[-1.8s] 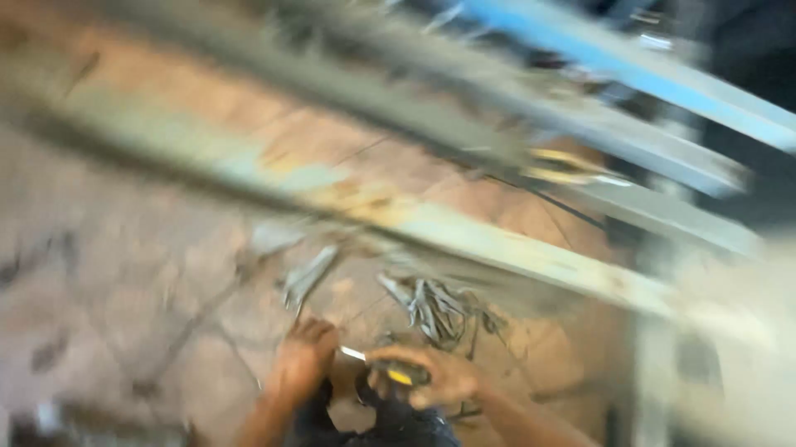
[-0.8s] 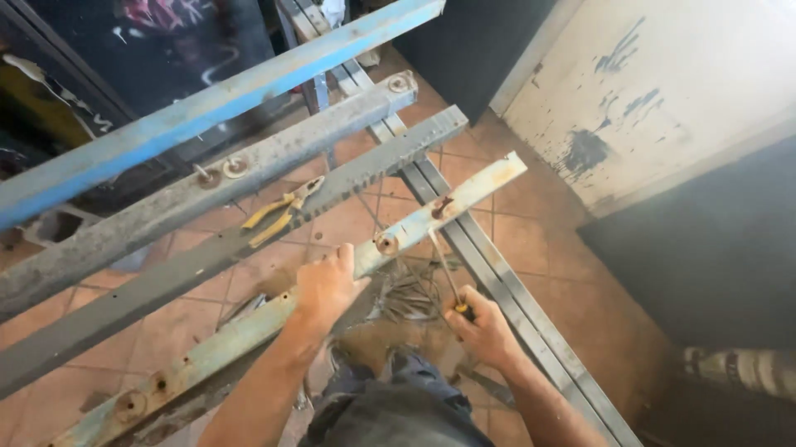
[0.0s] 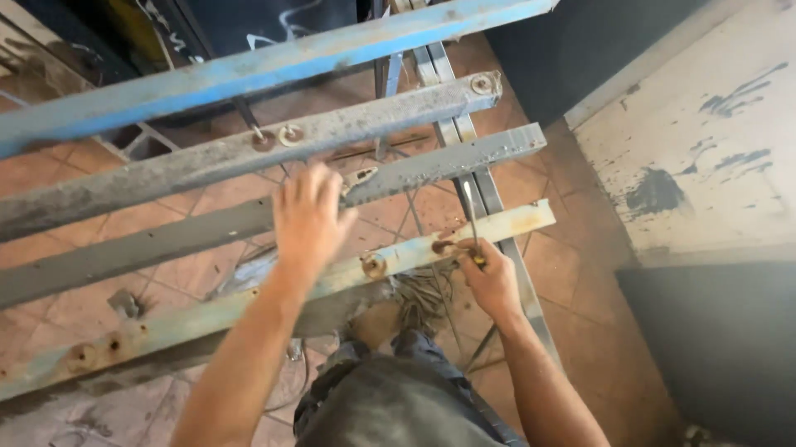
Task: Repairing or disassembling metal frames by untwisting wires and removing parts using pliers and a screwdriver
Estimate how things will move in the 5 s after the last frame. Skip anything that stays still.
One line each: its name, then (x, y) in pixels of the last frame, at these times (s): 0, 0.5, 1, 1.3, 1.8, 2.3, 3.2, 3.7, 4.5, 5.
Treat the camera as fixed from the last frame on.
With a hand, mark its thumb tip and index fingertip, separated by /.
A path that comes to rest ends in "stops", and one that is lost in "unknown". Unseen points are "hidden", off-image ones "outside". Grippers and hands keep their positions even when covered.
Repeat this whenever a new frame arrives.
black and yellow screwdriver: (475, 236) (479, 234) (477, 272) (470, 271) (447, 292) (462, 306) (472, 322) (489, 297) (501, 250) (492, 211)
yellow-handled pliers: (342, 189) (420, 308) (406, 298) (422, 305) (415, 304) (420, 300) (428, 302) stops
left hand: (348, 213)/(337, 189) (412, 304)/(397, 297) (425, 278)/(407, 267) (421, 286)/(417, 284) (431, 282)/(431, 278) (440, 290)/(434, 279) (445, 286)/(452, 304) stops
right hand: (461, 259)/(460, 248) (469, 252)/(458, 241) (460, 274)/(455, 277) (444, 270)/(442, 261) (432, 317)/(451, 292) (454, 320)/(460, 319) (468, 348)/(466, 323) (481, 324)/(488, 313) (509, 256)/(519, 246) (517, 149)/(507, 153)

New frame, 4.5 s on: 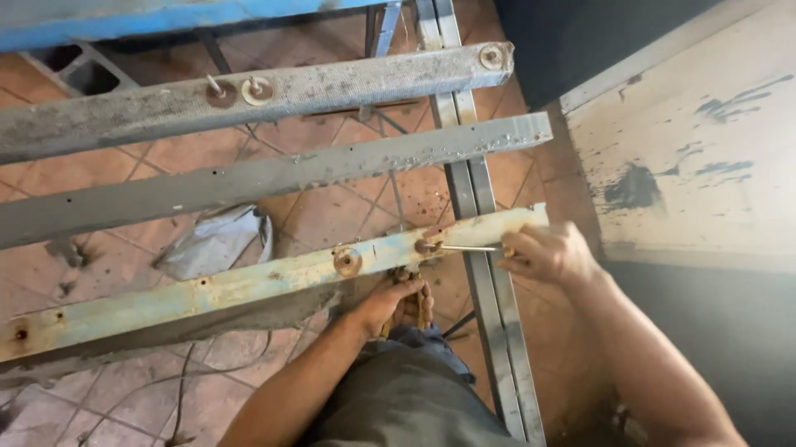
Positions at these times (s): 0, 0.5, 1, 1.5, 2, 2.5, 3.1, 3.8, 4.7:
black and yellow screwdriver: (491, 250) (489, 206) (429, 236) (352, 275) (433, 288) (504, 247) (453, 162) (387, 280) (494, 182)
yellow-handled pliers: (405, 300) (406, 302) (410, 307) (412, 285) (403, 280) (404, 282) (407, 284) (415, 287) (408, 277)
rusty eye bolt: (429, 246) (432, 246) (431, 261) (425, 232) (426, 217) (434, 226) (434, 225) (430, 227) (428, 214)
left hand: (424, 282)/(431, 294) (426, 280)/(431, 293) (434, 276)/(432, 287) (424, 257)/(431, 278) (419, 259)/(426, 275) (424, 259)/(431, 276) (427, 261)/(431, 272) (424, 257)/(429, 279) (419, 258)/(432, 278)
right hand: (499, 258)/(511, 248) (528, 140)/(516, 143) (291, 176)/(293, 168) (257, 309)/(275, 318) (418, 355)/(416, 337) (535, 268)/(542, 257) (440, 82)/(441, 78) (282, 349)/(313, 349) (557, 134)/(551, 149)

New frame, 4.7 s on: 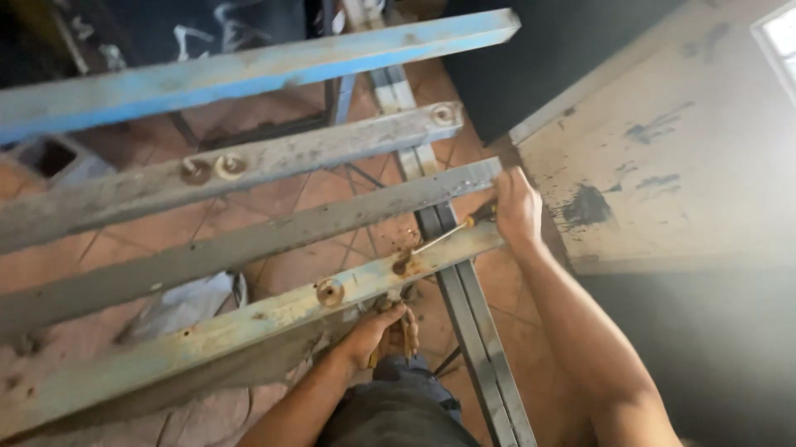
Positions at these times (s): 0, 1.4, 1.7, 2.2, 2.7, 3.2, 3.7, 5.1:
black and yellow screwdriver: (460, 227) (439, 339) (476, 286) (459, 222) (373, 269) (399, 330) (423, 385) (486, 423)
yellow-handled pliers: (393, 328) (391, 334) (391, 334) (392, 331) (381, 348) (370, 365) (377, 372) (394, 352)
rusty eye bolt: (404, 262) (411, 269) (405, 261) (412, 268) (405, 289) (394, 321) stops
left hand: (401, 307)/(416, 325) (403, 309)/(411, 326) (408, 313)/(417, 328) (411, 312)/(416, 325) (411, 298)/(415, 310) (392, 339)/(393, 340) (391, 363)/(397, 353) (407, 327)/(415, 328)
right hand: (508, 180)/(506, 193) (442, 398)/(444, 389) (538, 304)/(520, 302) (490, 170)/(493, 178) (296, 178)/(302, 187) (317, 171)/(299, 166) (412, 410)/(424, 395) (528, 349)/(524, 357)

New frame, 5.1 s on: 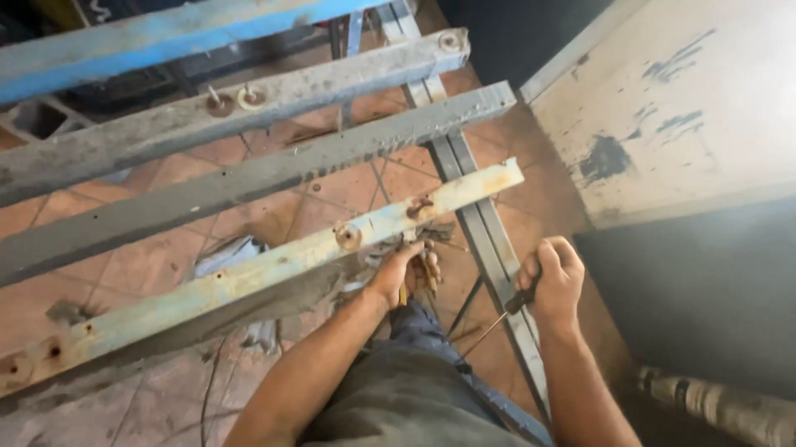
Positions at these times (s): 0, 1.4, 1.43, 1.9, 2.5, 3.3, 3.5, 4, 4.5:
black and yellow screwdriver: (505, 314) (464, 257) (464, 256) (481, 193) (445, 136) (378, 217) (406, 256) (475, 232) (428, 139)
rusty eye bolt: (419, 206) (419, 206) (419, 206) (422, 194) (415, 195) (414, 191) (417, 203) stops
left hand: (426, 243)/(434, 245) (424, 241)/(428, 254) (424, 242)/(428, 254) (423, 241)/(428, 257) (429, 247)/(433, 264) (432, 234)/(440, 250) (425, 235)/(431, 250) stops
right hand: (543, 243)/(539, 250) (461, 296)/(467, 268) (463, 297)/(468, 269) (502, 191)/(488, 181) (457, 126)/(444, 74) (298, 265)/(305, 252) (350, 328)/(369, 319) (513, 259)/(510, 243) (421, 70)/(421, 80)

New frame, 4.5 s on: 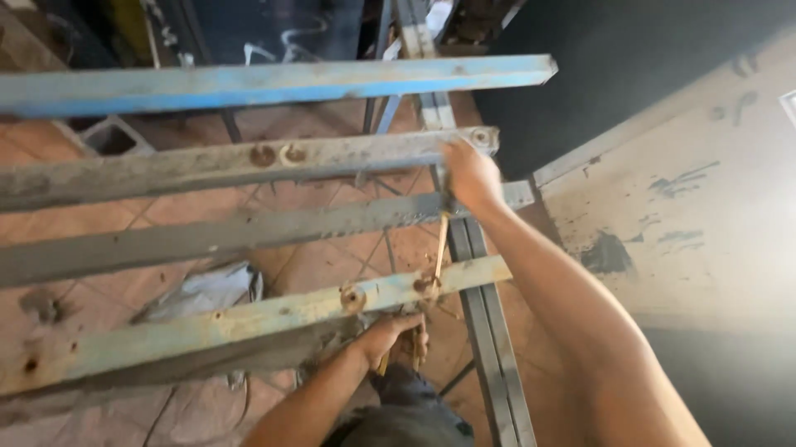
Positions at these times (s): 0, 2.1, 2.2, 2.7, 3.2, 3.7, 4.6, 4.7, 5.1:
black and yellow screwdriver: (444, 223) (369, 241) (482, 262) (514, 320) (536, 359) (563, 375) (560, 388) (551, 412) (587, 374)
yellow-handled pliers: (402, 341) (396, 372) (402, 369) (384, 306) (352, 301) stops
rusty eye bolt: (428, 284) hidden (445, 299) (443, 287) (489, 287) (522, 302) (517, 319) (487, 346) (473, 361)
left hand: (419, 316)/(426, 331) (435, 369)/(422, 365) (432, 379)/(424, 377) (402, 327)/(379, 309) (417, 347)/(410, 325) (407, 285)/(413, 282) (425, 319)/(436, 311) (445, 350)/(454, 338) (440, 411)/(436, 422)
right hand: (450, 162)/(448, 170) (342, 239)/(350, 210) (425, 228)/(434, 204) (454, 289)/(452, 283) (528, 275)/(516, 275) (558, 296)/(547, 296) (542, 317)/(533, 318) (521, 336)/(513, 336) (635, 359)/(634, 358)

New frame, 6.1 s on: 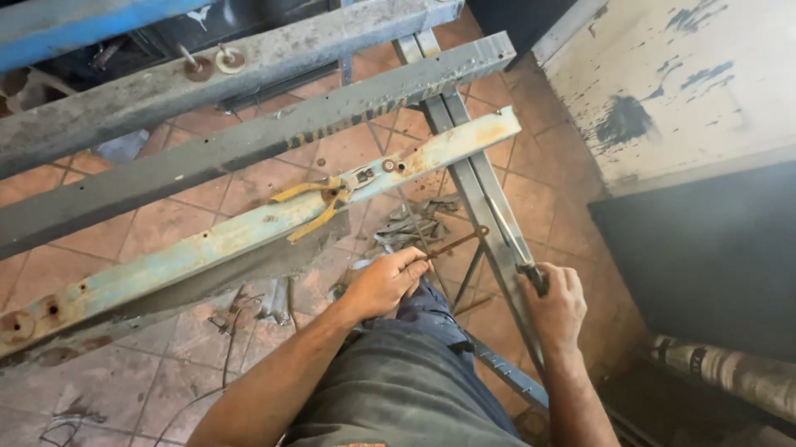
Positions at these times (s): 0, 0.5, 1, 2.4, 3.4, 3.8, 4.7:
black and yellow screwdriver: (522, 264) (527, 250) (497, 235) stops
yellow-handled pliers: (323, 200) (323, 200) (323, 200) (322, 222) (297, 217) stops
rusty eye bolt: (450, 246) (467, 224) (451, 210) (422, 223) (409, 186) (408, 195) (406, 218)
left hand: (425, 262)/(431, 268) (438, 242)/(442, 243) (430, 224)/(424, 212) (329, 254)/(359, 213) (382, 200)/(398, 191) (357, 197)/(386, 183) (389, 206)/(421, 201)
right hand: (520, 278)/(542, 263) (516, 272)/(541, 253) (479, 229)/(473, 222) (419, 250)/(416, 249) (415, 185)/(400, 160) (400, 185)/(383, 164) (406, 225)/(411, 216)

